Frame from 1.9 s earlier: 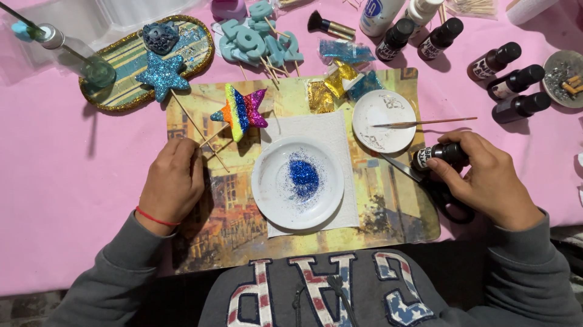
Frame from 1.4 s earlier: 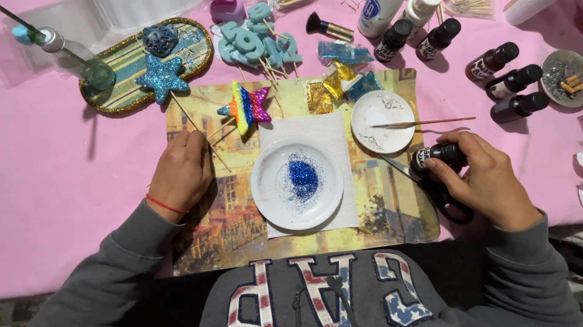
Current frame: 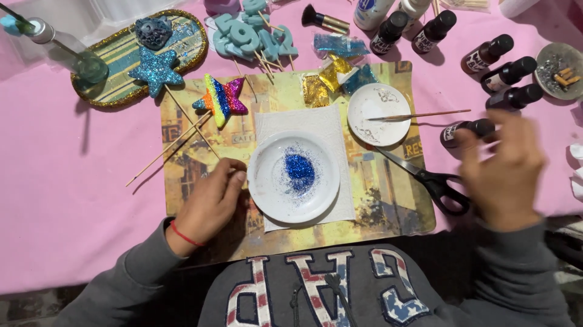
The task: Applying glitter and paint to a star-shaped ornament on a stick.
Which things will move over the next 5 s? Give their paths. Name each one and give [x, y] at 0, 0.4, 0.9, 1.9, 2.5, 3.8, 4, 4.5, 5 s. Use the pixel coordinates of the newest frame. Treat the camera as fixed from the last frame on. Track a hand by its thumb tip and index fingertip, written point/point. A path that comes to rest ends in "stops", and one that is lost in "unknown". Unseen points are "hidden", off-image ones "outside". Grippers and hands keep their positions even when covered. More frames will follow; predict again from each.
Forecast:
plain white saucer: [293, 177] [295, 178] [290, 178] [281, 132] [292, 134] [292, 140] [293, 139] [291, 141] [296, 137]
gold-handled makeup brush: [325, 21] [325, 21] [323, 26] [328, 129] [313, 132] [329, 126] [323, 140] [317, 161] [327, 143]
left hand: [241, 177]/[241, 171] [251, 182]/[253, 172] [248, 184]/[247, 172] [241, 148]/[235, 128] [254, 148]/[256, 130] [252, 151]/[257, 131] [253, 153]/[256, 133] [246, 152]/[250, 134] [248, 149]/[253, 132]
right hand: [458, 125]/[489, 117] [427, 150]/[425, 142] [345, 22]/[343, 22] [336, 133]/[336, 122] [313, 142]/[314, 125] [332, 133]/[340, 120] [324, 144]/[330, 138] [316, 158]/[323, 153] [327, 143]/[334, 136]

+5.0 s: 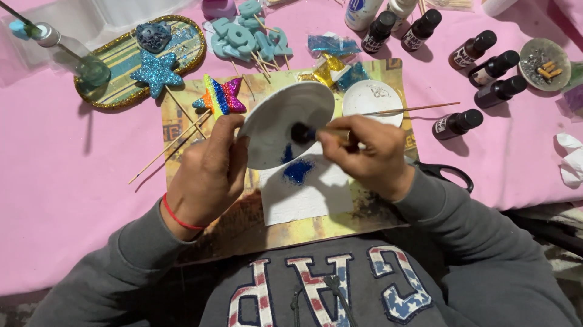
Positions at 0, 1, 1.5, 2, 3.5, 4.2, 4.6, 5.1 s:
plain white saucer: [286, 124] [307, 115] [307, 114] [308, 113] [261, 126] [247, 131] [261, 127] [209, 166]
gold-handled makeup brush: [320, 135] [302, 155] [305, 150] [307, 138] [335, 118] [318, 136] [311, 142] [291, 131]
left hand: [242, 142]/[246, 125] [260, 133]/[268, 116] [260, 132]/[268, 115] [263, 133]/[271, 118] [216, 141]/[212, 124] [203, 142]/[195, 128] [230, 120]/[225, 108] [161, 179]/[160, 162]
right hand: [320, 136]/[328, 129] [295, 162]/[316, 158] [299, 154]/[316, 151] [297, 147]/[316, 138] [342, 118]/[337, 104] [316, 141]/[316, 129] [315, 141]/[316, 136] [307, 139]/[303, 123]

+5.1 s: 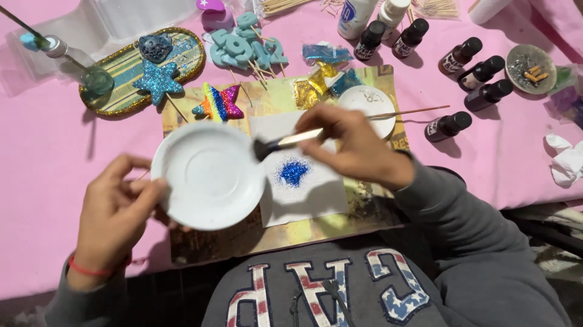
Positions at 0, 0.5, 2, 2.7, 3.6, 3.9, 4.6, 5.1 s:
small dark glitter bottle: [445, 128] [445, 128] [445, 128] [445, 128] [445, 136] [418, 144] [301, 179] [303, 174]
black bottle cap: [463, 120] [463, 120] [463, 120] [463, 120] [463, 133] [428, 143] [345, 162] [304, 171]
plain white saucer: [209, 175] [193, 205] [184, 191] stops
gold-handled makeup brush: [288, 141] [203, 209] [191, 200] stops
white paper towel: [297, 170] [297, 170] [302, 179] [301, 163] [293, 154] [289, 146] [348, 112] [294, 123]
left hand: [161, 189]/[160, 173] [151, 217]/[152, 205] [292, 180]/[289, 183] [320, 189]/[302, 178] [278, 182]/[277, 172] [269, 176]/[268, 165] [305, 129]/[309, 133] [274, 138]/[270, 136]
right hand: [304, 148]/[299, 132] [228, 209]/[220, 196] [309, 182]/[310, 184] [318, 173]/[304, 170] [430, 144]/[484, 112] [396, 158]/[444, 111] [330, 168]/[341, 131] [303, 192]/[302, 158]

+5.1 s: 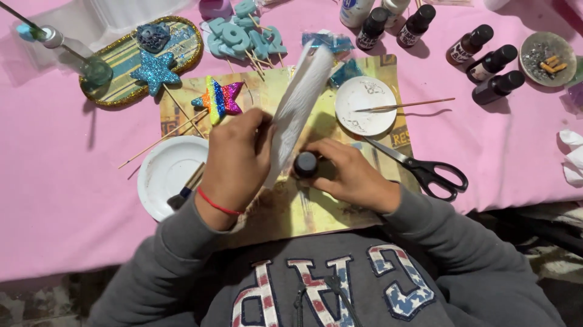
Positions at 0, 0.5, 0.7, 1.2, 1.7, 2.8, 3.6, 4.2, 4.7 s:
small dark glitter bottle: [305, 166] [324, 171] [320, 179] [315, 184] [319, 192] [362, 192] stops
black bottle cap: [306, 163] [326, 168] [324, 175] [320, 177] [346, 175] [456, 130] stops
white paper towel: [296, 114] [273, 146] [283, 151] [283, 151] [283, 151] [283, 151] [287, 152] [302, 142] [299, 138]
left hand: [275, 129]/[272, 127] [265, 158]/[247, 140] [294, 186]/[287, 145] [322, 206]/[303, 151] [334, 206]/[325, 168] [359, 212]/[364, 167] [247, 144]/[246, 142] [285, 147]/[286, 142] [320, 155]/[299, 145]
right hand: [306, 184]/[305, 149] [324, 188]/[319, 154] [322, 198]/[318, 160] [313, 210]/[315, 164] [330, 194]/[337, 158] [450, 120]/[471, 102] [324, 152]/[334, 159] [314, 143]/[326, 151] [308, 135]/[314, 144]

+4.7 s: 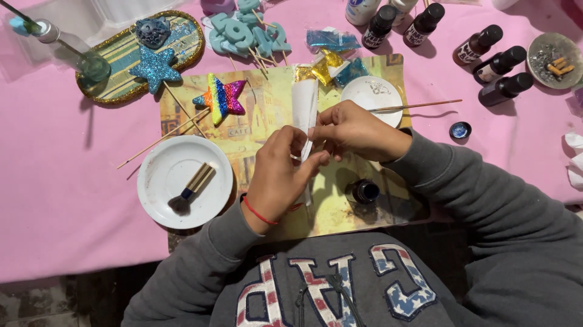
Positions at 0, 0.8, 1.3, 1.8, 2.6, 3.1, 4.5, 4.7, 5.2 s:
small dark glitter bottle: [362, 192] [353, 191] hidden hidden [295, 170] stops
white paper towel: [303, 136] [299, 112] [379, 96] [376, 102] [363, 110] [362, 109] [330, 126] stops
left hand: [324, 154]/[304, 144] [273, 134]/[273, 119] [339, 118]/[345, 103] [333, 116]/[341, 98] [284, 163]/[288, 150] [279, 168]/[286, 156] [284, 175]/[293, 159] [278, 172]/[290, 163] [277, 175]/[290, 161]
right hand: [312, 134]/[318, 143] [351, 212]/[342, 180] [335, 192]/[338, 164] [343, 137]/[341, 104] [339, 138]/[341, 122] [353, 141]/[350, 118] [378, 109]/[380, 96] [380, 112]/[381, 96] [385, 119]/[388, 106]

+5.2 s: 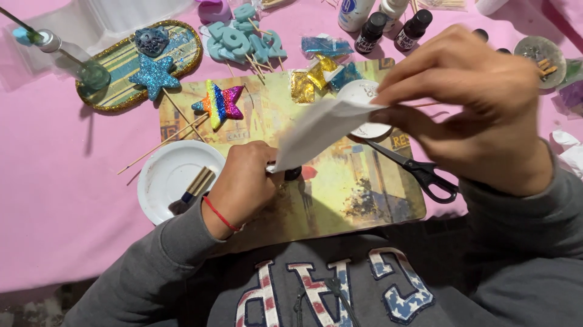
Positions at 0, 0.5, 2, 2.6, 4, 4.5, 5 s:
white paper towel: [322, 130] [326, 132] [322, 132] [328, 135] [319, 125] [329, 130] [331, 142]
left hand: [274, 177]/[287, 164] [275, 176]/[286, 167] [268, 179]/[282, 162] [277, 175]/[275, 165] [275, 174]/[277, 164] [274, 177]/[281, 166] [276, 175]/[285, 166]
right hand: [378, 119]/[380, 106] [376, 115]/[388, 107] [370, 127]/[385, 118] [381, 116]/[400, 109] [382, 119]/[397, 114] [382, 119]/[401, 114] [391, 113]/[408, 106]

